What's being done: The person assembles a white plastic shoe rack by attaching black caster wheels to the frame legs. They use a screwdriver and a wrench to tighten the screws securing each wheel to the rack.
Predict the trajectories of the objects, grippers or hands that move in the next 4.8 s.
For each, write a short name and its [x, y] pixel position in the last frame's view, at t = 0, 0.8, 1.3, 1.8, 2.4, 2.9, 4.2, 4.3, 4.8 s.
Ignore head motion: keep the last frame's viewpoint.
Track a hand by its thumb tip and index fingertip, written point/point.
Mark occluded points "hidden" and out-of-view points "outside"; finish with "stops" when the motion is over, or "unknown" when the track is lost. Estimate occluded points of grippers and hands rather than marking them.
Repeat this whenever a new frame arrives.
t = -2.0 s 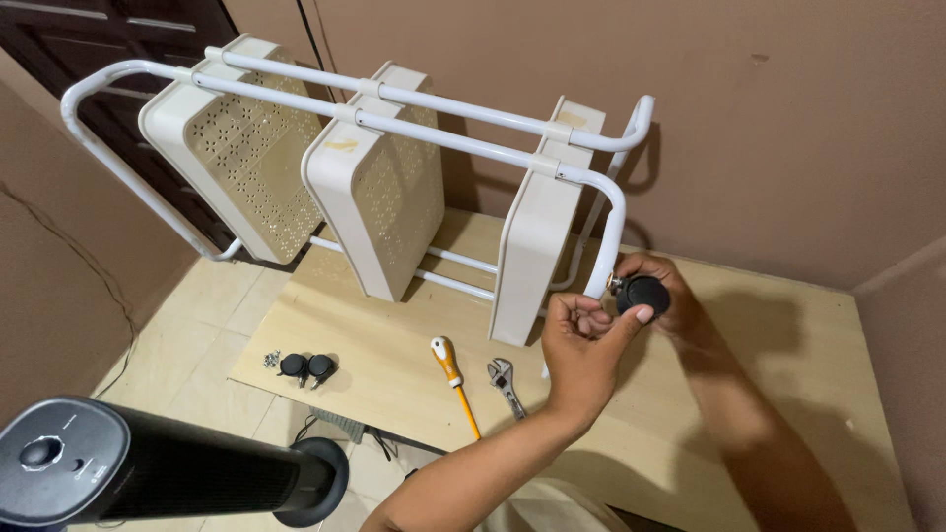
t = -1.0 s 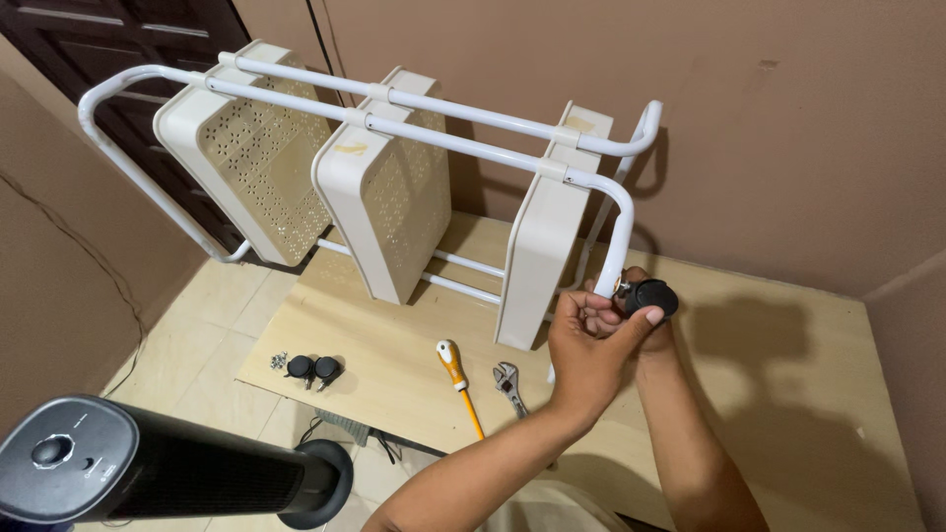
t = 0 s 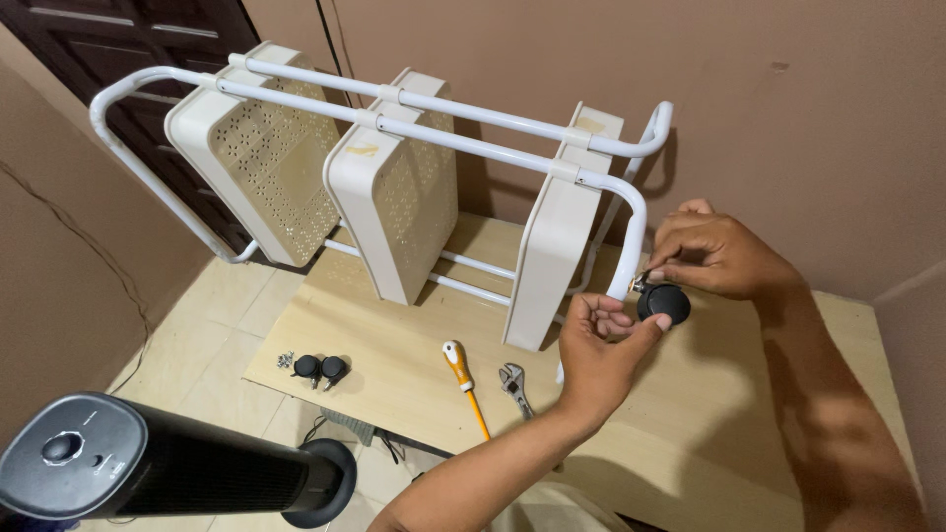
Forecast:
black caster wheel: [664, 304] [666, 304] [660, 301] [659, 304] [658, 306] [642, 306] [661, 308] stops
small flat metal wrench: [641, 278] hidden hidden [637, 277] [639, 280] [629, 300] hidden hidden [635, 287]
right hand: [660, 279]/[658, 270] [630, 284]/[618, 277] [643, 287]/[631, 281] [646, 278]/[647, 271] [665, 282]/[650, 273] [663, 292]/[680, 296] [628, 303]/[618, 293] [633, 300]/[627, 290] [639, 286]/[641, 280]

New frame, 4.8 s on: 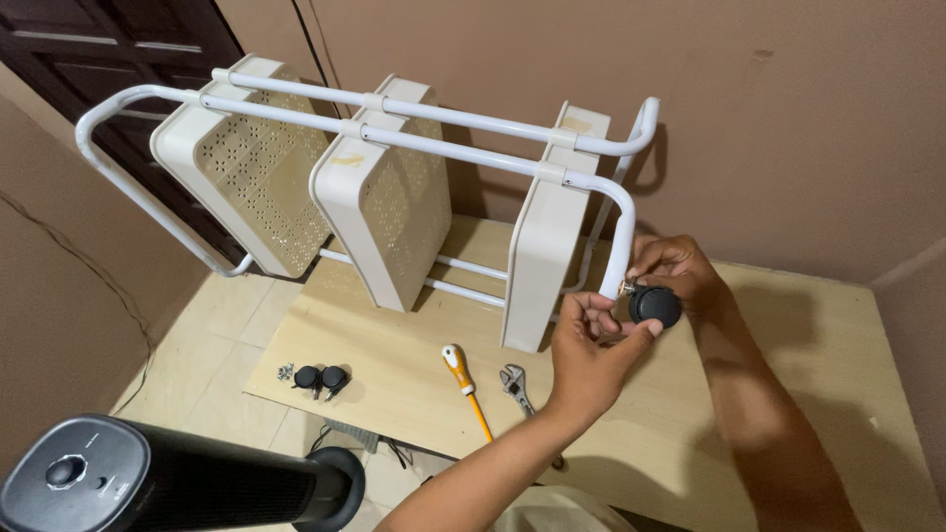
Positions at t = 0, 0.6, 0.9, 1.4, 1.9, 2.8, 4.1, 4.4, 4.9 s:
black caster wheel: [655, 306] [653, 306] [652, 308] [656, 308] [653, 306] [644, 304] [655, 283] [655, 299] [647, 300]
small flat metal wrench: [631, 284] [632, 281] [633, 280] [634, 278] [691, 239] [643, 326] [722, 278] [717, 332] [718, 316]
left hand: [654, 325]/[612, 306] [649, 329]/[609, 309] [651, 325]/[613, 307] [651, 327]/[611, 308] [652, 328]/[611, 307] [639, 341]/[611, 314] [626, 287]/[625, 294] [626, 294]/[631, 286] [625, 289]/[623, 285]
right hand: [635, 282]/[636, 276] [631, 285]/[628, 279] [619, 280]/[620, 291] [644, 283]/[642, 275] [663, 273]/[652, 258] [626, 299]/[634, 289] [668, 280]/[651, 278] [650, 325]/[662, 291] [673, 296]/[658, 283]

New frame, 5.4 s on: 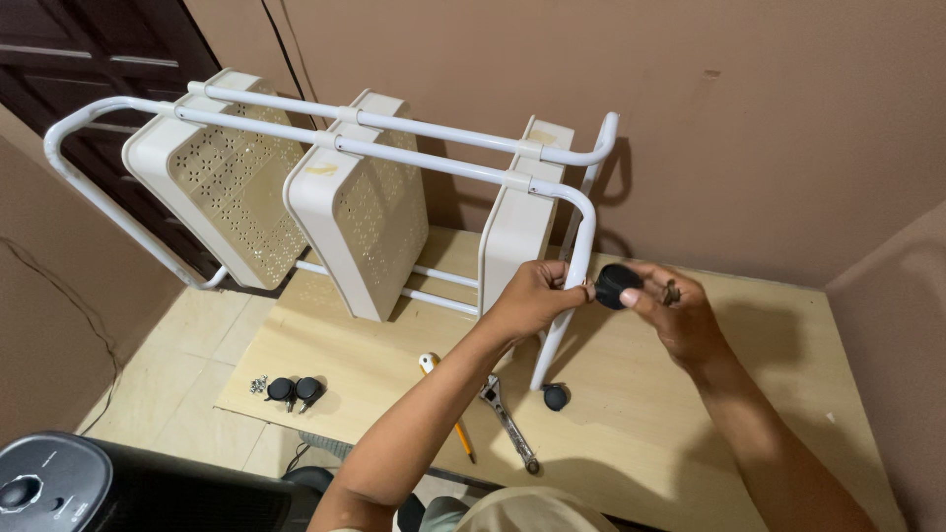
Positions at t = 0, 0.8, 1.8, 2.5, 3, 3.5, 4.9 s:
small flat metal wrench: [671, 294] [670, 303] [667, 333] [662, 312] [644, 360] [663, 294] [663, 307]
right hand: [627, 295]/[621, 276] [632, 286]/[605, 307] [628, 314]/[646, 269] [610, 312]/[622, 266] [595, 334]/[627, 291] [627, 284]/[600, 295] [617, 305]/[618, 268]

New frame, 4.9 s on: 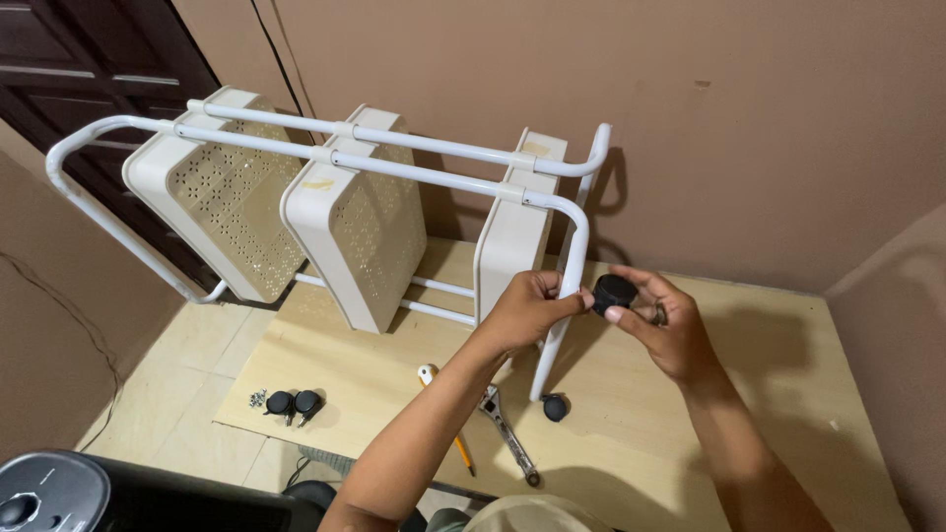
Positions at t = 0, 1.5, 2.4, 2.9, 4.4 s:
black caster wheel: [613, 296] [611, 301] [610, 318] [612, 297] [608, 305]
small flat metal wrench: [659, 315] [635, 339] [656, 317] [644, 332] [650, 306]
right hand: [613, 312]/[614, 275] [597, 321]/[612, 286] [616, 303]/[605, 291] [606, 320]/[619, 285] [619, 291]/[606, 301]

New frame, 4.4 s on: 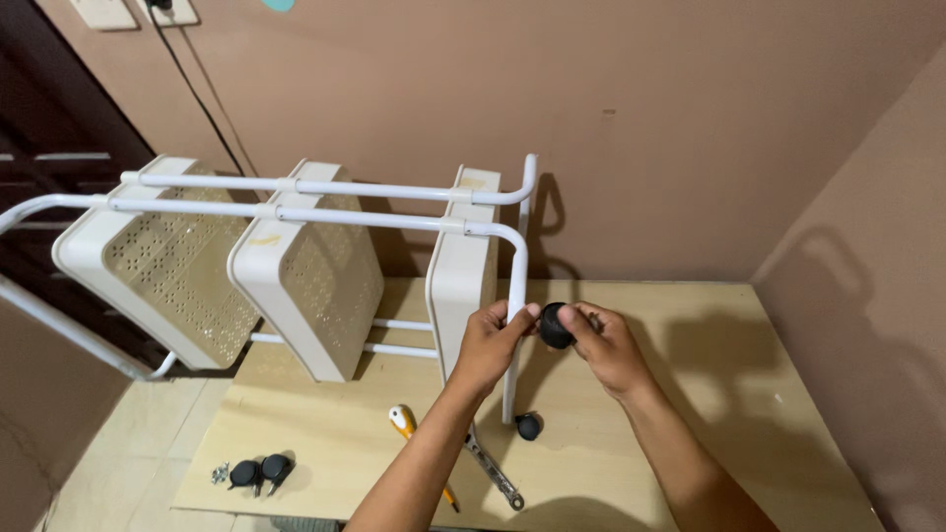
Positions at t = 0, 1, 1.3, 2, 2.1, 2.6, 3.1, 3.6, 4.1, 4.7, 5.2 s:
black caster wheel: [557, 325] [538, 307] [539, 303] [527, 324] [529, 325] [541, 329] [549, 323] [536, 362] [433, 349] [406, 373] [369, 392]
small flat metal wrench: [594, 321] [584, 298] [587, 305] [586, 344] [583, 350] [596, 319] [600, 328] [594, 374] [572, 389] [573, 416] [546, 415]
left hand: [535, 309]/[539, 319] [533, 310]/[534, 317] [537, 318]/[539, 311] [535, 324]/[537, 308] [530, 323]/[531, 308] [533, 320]/[536, 319] [535, 322]/[538, 314] [519, 378]/[486, 337] [447, 350]/[439, 338] [420, 368]/[405, 368] [370, 395]/[358, 394]
right hand: [564, 311]/[556, 322] [555, 296]/[550, 295] [554, 301]/[559, 288] [543, 344]/[552, 314] [543, 345]/[550, 317] [572, 302]/[551, 323] [556, 337]/[561, 301] [573, 361]/[549, 357] [554, 375]/[526, 387] [556, 402]/[537, 416] [524, 420]/[512, 431]

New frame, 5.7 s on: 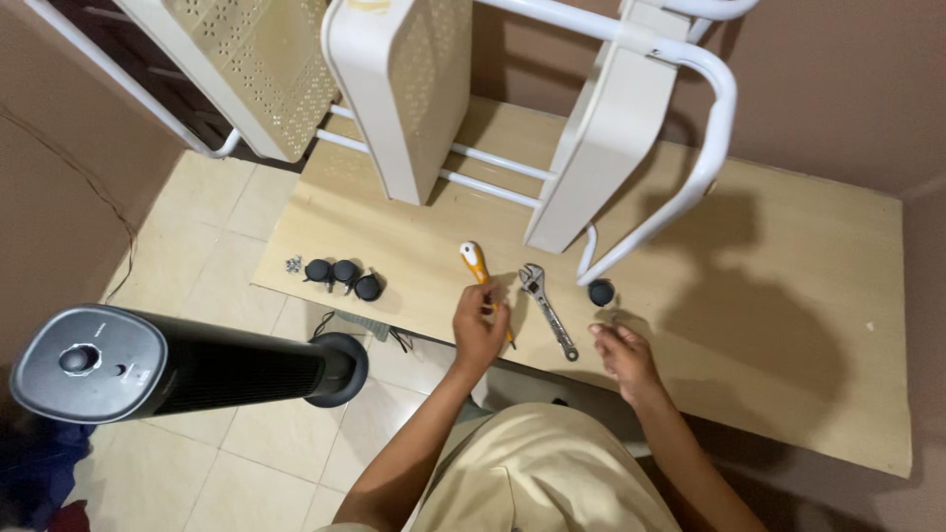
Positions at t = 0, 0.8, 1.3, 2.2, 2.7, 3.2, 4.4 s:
white three-tier rack: [406, 81] [446, 133] [431, 122] [472, 108] [462, 135] [463, 147] [454, 149]
small flat metal wrench: [612, 325] hidden hidden [760, 141] [730, 117] [734, 113] [762, 111]
left hand: [503, 304]/[495, 285] [395, 195]/[369, 168] [423, 189]/[401, 166] [485, 95]/[453, 79] [477, 110]/[451, 110] [485, 104]/[454, 100] [491, 117]/[452, 73]
right hand: [597, 331]/[595, 335] [635, 293]/[642, 311] [637, 285]/[626, 296] [711, 144]/[714, 149] [680, 127]/[693, 135] [686, 125]/[694, 133] [738, 112]/[726, 131]

